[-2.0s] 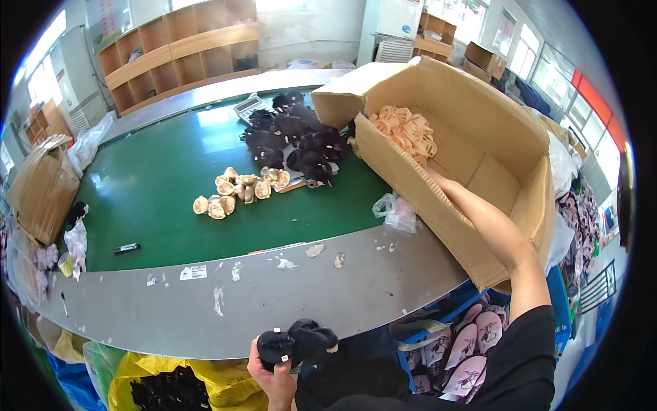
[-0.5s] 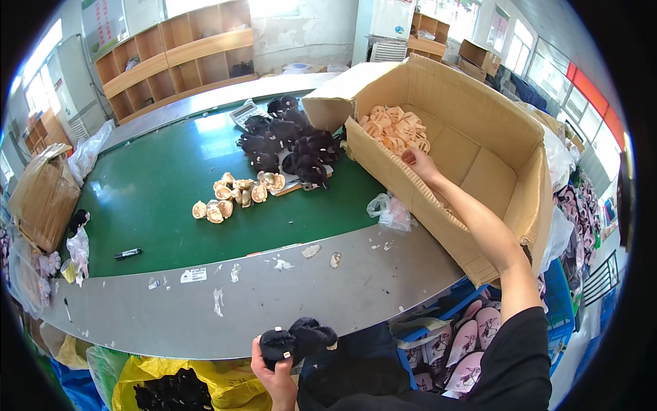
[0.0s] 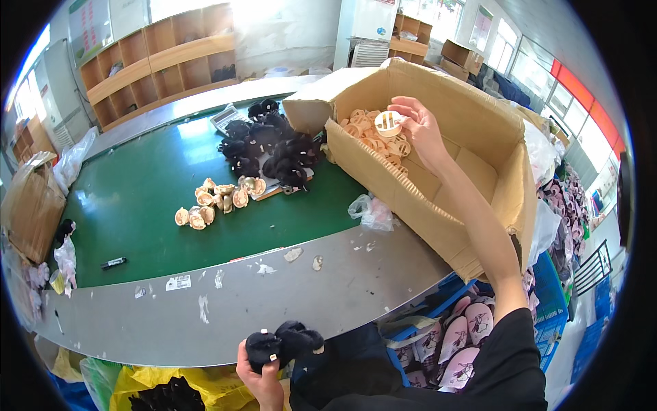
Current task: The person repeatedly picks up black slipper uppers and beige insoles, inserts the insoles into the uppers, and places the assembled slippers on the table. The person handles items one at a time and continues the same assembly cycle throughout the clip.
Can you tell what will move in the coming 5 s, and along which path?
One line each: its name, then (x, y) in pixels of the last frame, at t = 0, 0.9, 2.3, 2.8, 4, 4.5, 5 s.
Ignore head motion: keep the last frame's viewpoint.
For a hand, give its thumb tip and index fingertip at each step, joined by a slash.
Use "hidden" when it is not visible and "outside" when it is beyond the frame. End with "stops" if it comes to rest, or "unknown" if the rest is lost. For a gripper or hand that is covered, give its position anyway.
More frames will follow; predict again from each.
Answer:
black plush fabric piece: (282, 344) (280, 362) (278, 344) (278, 338) (286, 331) (288, 334) (268, 343)
beige slotted plastic disc: (388, 123) (294, 352) (298, 350) (297, 344) hidden hidden hidden
left hand: (272, 357)/(263, 340) (298, 370)/(294, 350) (281, 355)/(278, 347) (284, 351)/(277, 352) (272, 341)/(272, 348) (293, 343)/(281, 330) (277, 347)/(253, 326)
right hand: (396, 123)/(388, 106) (297, 349)/(280, 342) (284, 364)/(292, 339) (283, 344)/(302, 338) (290, 335)/(290, 311) (295, 333)/(296, 309) (304, 329)/(301, 312)

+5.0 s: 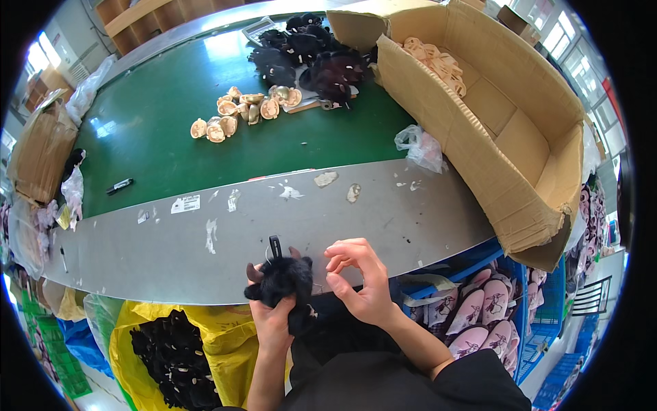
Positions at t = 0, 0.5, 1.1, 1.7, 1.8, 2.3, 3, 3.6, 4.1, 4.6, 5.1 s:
black plush fabric piece: (284, 285) (175, 325) hidden hidden hidden hidden hidden hidden hidden hidden hidden
gold and beige plastic shell: (292, 98) (292, 98) (292, 98) (296, 100) (293, 102) (345, 94) (385, 56) hidden hidden (375, 77) hidden
black plush fabric piece: hidden hidden hidden hidden hidden hidden (365, 35) (365, 35) (365, 35) (371, 41) (307, 87)
large open cardboard box: (490, 123) (490, 123) (490, 123) (490, 123) (490, 123) (490, 123) (490, 123) (489, 99) (487, 98) (488, 103) (491, 114)
left hand: (294, 290)/(269, 261) (155, 320)/(162, 300) (190, 372)/(183, 370) (182, 369)/(173, 365) (174, 368)/(169, 360) (260, 290)/(263, 293) (264, 289)/(271, 285) (262, 289)/(269, 285) (242, 290)/(245, 291) (249, 303)/(252, 303) (279, 280)/(267, 264)
right hand: (332, 275)/(332, 252) (335, 185)/(332, 182) (298, 99)/(306, 90) (301, 101)/(309, 97) (301, 103)/(309, 100) (347, 92)/(348, 90) (385, 62)/(396, 54) (382, 86)/(383, 91) (374, 67)/(381, 61) (375, 71)/(376, 78) (329, 162)/(340, 145)

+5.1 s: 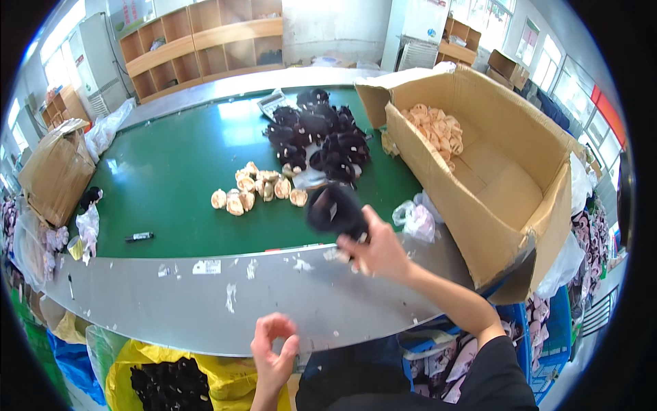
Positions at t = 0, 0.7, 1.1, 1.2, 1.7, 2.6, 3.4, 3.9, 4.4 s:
black plush fabric piece: (337, 212) (316, 345) (314, 346) (314, 345) (307, 345) (311, 367) (320, 372) (316, 371) (312, 371)
left hand: (295, 337)/(284, 322) (308, 344)/(307, 340) (304, 343)/(306, 341) (304, 341)/(307, 340) (305, 345)/(299, 339) (319, 379)/(305, 383) (293, 368)/(308, 351) (321, 371)/(316, 351) (325, 381)/(312, 349)
right hand: (342, 240)/(351, 225) (330, 351)/(330, 342) (326, 350)/(326, 342) (328, 348)/(328, 346) (327, 346)/(325, 340) (348, 364)/(347, 364) (329, 352)/(332, 355) (323, 346)/(326, 350) (322, 348)/(325, 349)

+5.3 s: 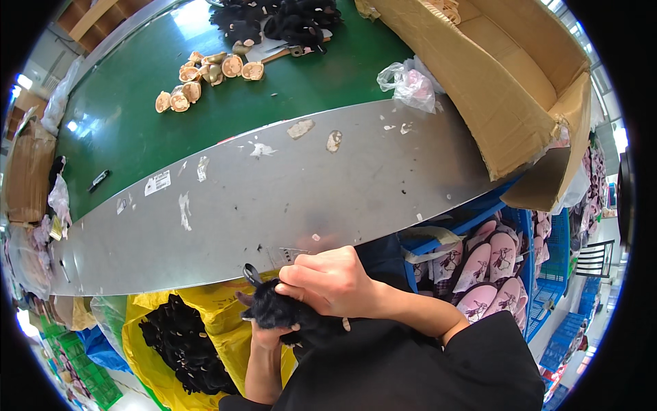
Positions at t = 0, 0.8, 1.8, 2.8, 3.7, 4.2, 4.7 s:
gold and beige plastic shell: hidden (343, 254) (330, 270) (317, 265) (333, 260) (329, 265) (329, 270)
black plush fabric piece: (287, 309) (291, 283) (283, 276) (292, 273) (307, 289) (295, 268) (295, 269)
left hand: (298, 330)/(282, 284) (279, 271)/(275, 246) (288, 275)/(284, 260) (309, 281)/(303, 270) (301, 312)/(314, 267) (304, 273)/(303, 256) (305, 272)/(305, 260)
right hand: (281, 285)/(290, 278) (328, 247)/(324, 226) (316, 272)/(311, 250) (300, 271)/(306, 244) (320, 278)/(312, 250) (317, 278)/(314, 246) (312, 285)/(317, 248)

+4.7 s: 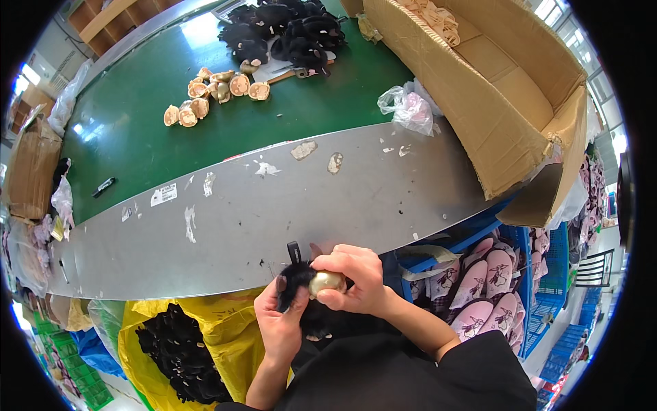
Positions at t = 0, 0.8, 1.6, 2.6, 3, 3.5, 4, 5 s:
gold and beige plastic shell: (327, 285) (323, 274) (341, 317) hidden hidden hidden hidden hidden
black plush fabric piece: (296, 283) (300, 278) (318, 305) (357, 314) (280, 288) (331, 285) (315, 291) (324, 296)
left hand: (304, 286)/(305, 275) (313, 286)/(299, 277) (323, 317)/(312, 304) (348, 310)/(340, 314) (287, 290)/(265, 286) (311, 304)/(293, 288) (299, 290)/(289, 302) (309, 294)/(302, 302)
right hand: (311, 298)/(317, 264) (307, 277)/(316, 248) (341, 338)/(322, 303) (347, 324)/(371, 307) (338, 331)/(352, 272) (329, 300)/(323, 247) (311, 293)/(305, 255) (329, 314)/(304, 277)

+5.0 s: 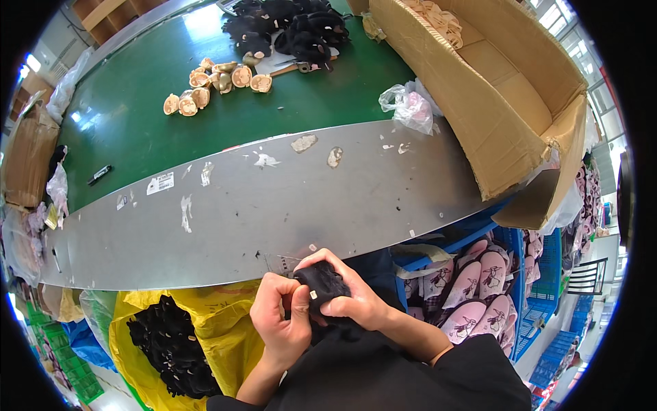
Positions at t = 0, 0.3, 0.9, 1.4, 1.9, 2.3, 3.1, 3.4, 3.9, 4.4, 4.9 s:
black plush fabric piece: (321, 290) (327, 304) (292, 285) (292, 258) (302, 238) (273, 261) (279, 279) (272, 293) (278, 267) (274, 291) (274, 293)
large open cardboard box: (486, 81) (486, 81) (486, 81) (496, 77) (509, 91) stops
beige slotted plastic disc: hidden hidden hidden hidden hidden hidden (307, 270) (301, 280) (315, 267) (294, 272) (294, 275)
left hand: (307, 287)/(298, 295) (308, 316)/(307, 275) (292, 292)/(275, 260) (288, 269)/(283, 250) (288, 245)/(288, 230) (261, 273)/(257, 245) (299, 283)/(296, 268) (294, 294)/(293, 279) (294, 280)/(277, 261) (300, 283)/(287, 268) (304, 290)/(287, 271)
right hand: (326, 308)/(301, 270) (335, 290)/(303, 298) (427, 152)/(433, 126) (546, 152)/(546, 167) (549, 153)/(544, 158) (438, 43)/(446, 39) (318, 261)/(295, 241) (308, 272)/(288, 255) (312, 285)/(303, 265) (290, 284)/(290, 262) (291, 278)/(291, 252)

